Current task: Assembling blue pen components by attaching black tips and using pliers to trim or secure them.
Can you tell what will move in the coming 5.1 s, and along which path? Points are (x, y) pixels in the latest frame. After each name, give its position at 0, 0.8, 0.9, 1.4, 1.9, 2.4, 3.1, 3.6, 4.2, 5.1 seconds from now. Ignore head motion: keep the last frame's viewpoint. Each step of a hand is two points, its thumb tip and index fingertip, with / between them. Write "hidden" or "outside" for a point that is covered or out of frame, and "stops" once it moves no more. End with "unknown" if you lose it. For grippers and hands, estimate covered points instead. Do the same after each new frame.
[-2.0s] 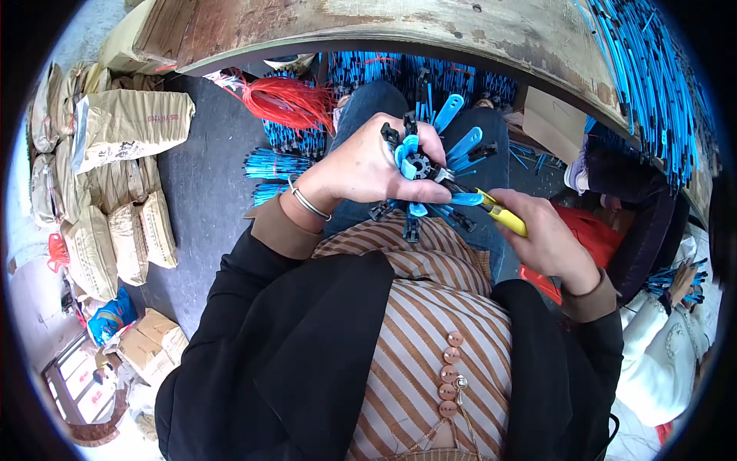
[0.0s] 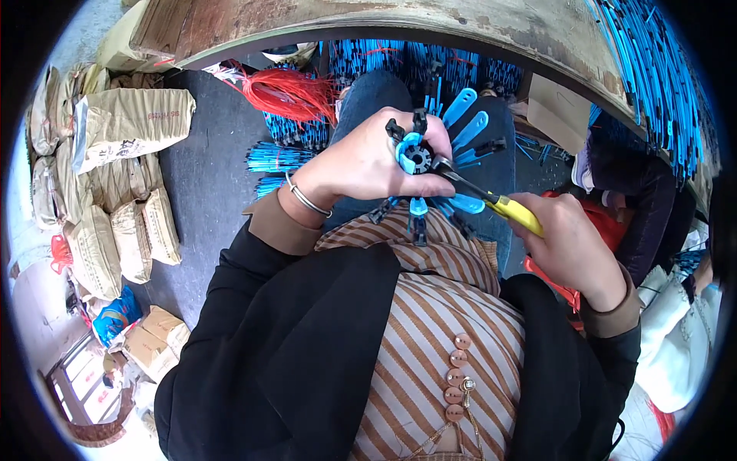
assembled blue rib frame with black hub: (431, 164) (434, 123) (413, 88) outside outside outside stops
yellow-handled pliers: (493, 201) (499, 173) (535, 145) (551, 28) (495, 0) (511, 5) stops
bunch of blue ribs with black tips: hidden hidden hidden hidden hidden (607, 36) hidden hidden outside outside
left hand: (444, 183)/(441, 159) (448, 141)/(441, 114) (434, 97)/(415, 67) outside outside outside outside unknown
right hand: (519, 225)/(511, 209) (513, 205)/(512, 183) (541, 186)/(541, 154) (567, 70)/(570, 46) (514, 24)/(535, 12) (614, 36)/(615, 39) unknown

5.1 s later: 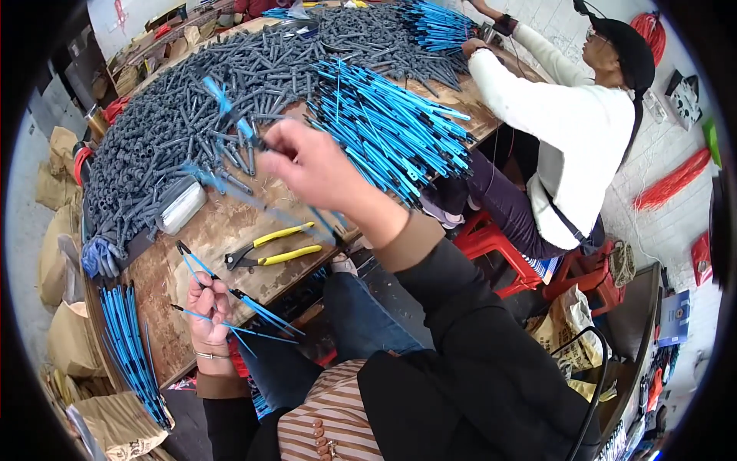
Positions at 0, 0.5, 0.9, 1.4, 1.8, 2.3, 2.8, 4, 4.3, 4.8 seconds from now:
bunch of blue ribs with black tips: (230, 294) (231, 280) (242, 297) (242, 290) (244, 293) (242, 292) (244, 292) (250, 320) (244, 327) (276, 343)
blue hinged rib with black tips: hidden hidden hidden hidden hidden hidden (193, 97) (427, 307) (438, 316) (438, 316)
left hand: (203, 289)/(206, 283) (211, 270)/(216, 263) (225, 288)/(228, 280) (226, 289)/(230, 279) (224, 285)/(227, 275) (223, 287)/(226, 277) (227, 277)/(225, 264) (243, 301)/(240, 291) (250, 322)/(241, 308) (271, 353)/(263, 340)
right hand: (273, 173)/(273, 165) (271, 287)/(272, 275) (372, 82)/(373, 84) (312, 127)/(324, 131) (354, 124)/(358, 120) (355, 89)/(369, 91) (220, 102)/(221, 87) (346, 218)/(350, 189) (368, 255)/(369, 229) (354, 287)/(347, 279)

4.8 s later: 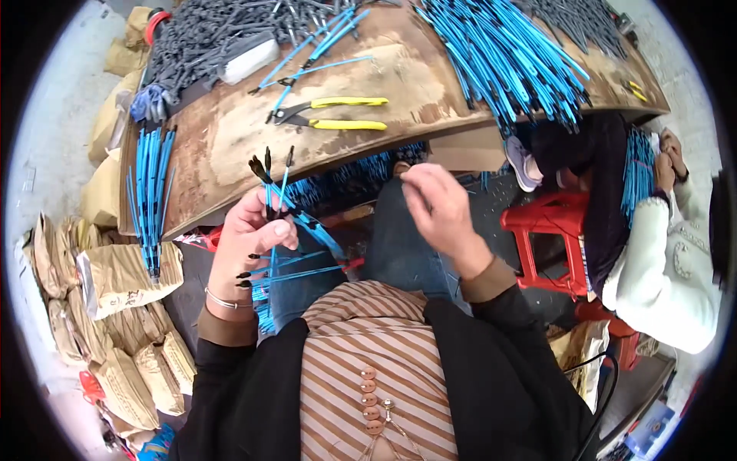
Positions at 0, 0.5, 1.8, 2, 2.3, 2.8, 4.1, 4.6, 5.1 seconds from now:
bunch of blue ribs with black tips: (290, 214) (241, 193) (441, 238) (485, 227) (489, 202) (512, 220) (479, 214) (470, 227) (462, 257)
blue hinged rib with black tips: (309, 65) (310, 70) (549, 232) (549, 243) (531, 272) (530, 231) hidden hidden hidden
left hand: (280, 223)/(278, 207) (241, 201)/(237, 188) (460, 226)/(452, 213) (502, 228)/(496, 213) (505, 205)/(500, 189) (526, 219)/(526, 199) (480, 220)/(483, 217) (468, 233)/(470, 234) (461, 256)/(464, 259)
right hand: (407, 188)/(403, 174) (328, 63)/(320, 57) (526, 268)/(527, 265) (528, 281)/(531, 279) (483, 288)/(487, 291) (497, 280)/(509, 267) (486, 309)/(485, 309) (463, 296)/(461, 295) (454, 289)/(452, 290)

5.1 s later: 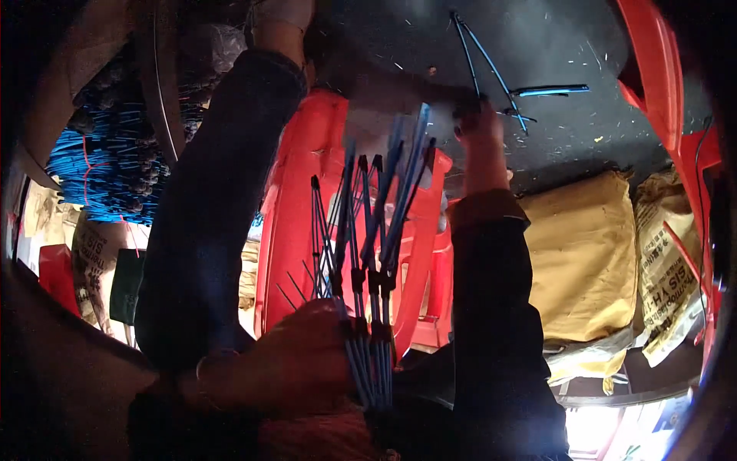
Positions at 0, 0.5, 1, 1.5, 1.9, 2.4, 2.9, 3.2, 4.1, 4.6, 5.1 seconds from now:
bunch of blue ribs with black tips: (366, 271) (368, 287) (369, 416) outside outside outside (164, 448) (165, 439) outside (175, 454) (165, 424)
blue hinged rib with black tips: (503, 86) (520, 115) (525, 307) outside hidden hidden hidden hidden hidden hidden hidden
left hand: (363, 267)/(388, 252) (362, 335)/(381, 320) (377, 416)/(396, 414) outside outside outside (170, 447)/(160, 445) (154, 421)/(147, 419) outside (166, 446)/(157, 446) (168, 426)/(158, 423)
right hand: (483, 103)/(479, 107) (516, 133)/(513, 134) (485, 340)/(497, 326) outside outside outside (197, 444)/(190, 449) (197, 445)/(190, 449) outside (231, 449)/(222, 453) outside

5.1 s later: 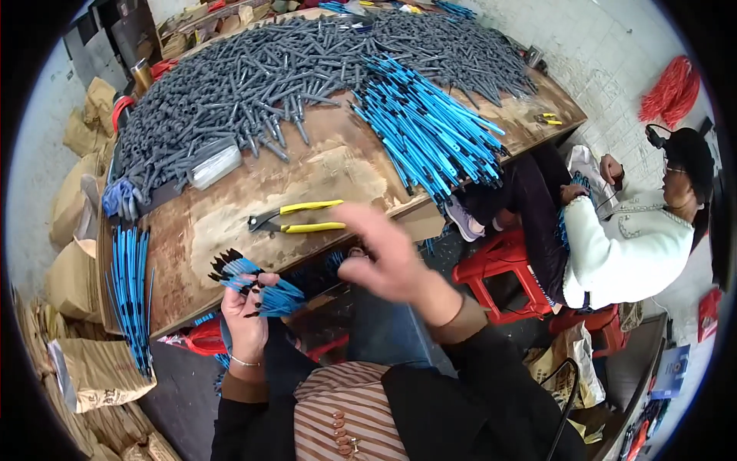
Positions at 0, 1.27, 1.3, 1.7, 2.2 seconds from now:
bunch of blue ribs with black tips: (256, 286) (278, 294) (278, 295) (279, 290) (275, 295)
left hand: (261, 289)/(254, 273) (266, 292)/(266, 283) (264, 293)/(265, 284) (270, 289)/(271, 279) (276, 297)/(278, 288)
right hand: (355, 262)/(344, 218) (521, 164)/(508, 160) (519, 161)/(504, 158) (484, 194)/(496, 182) (498, 102)/(504, 100)

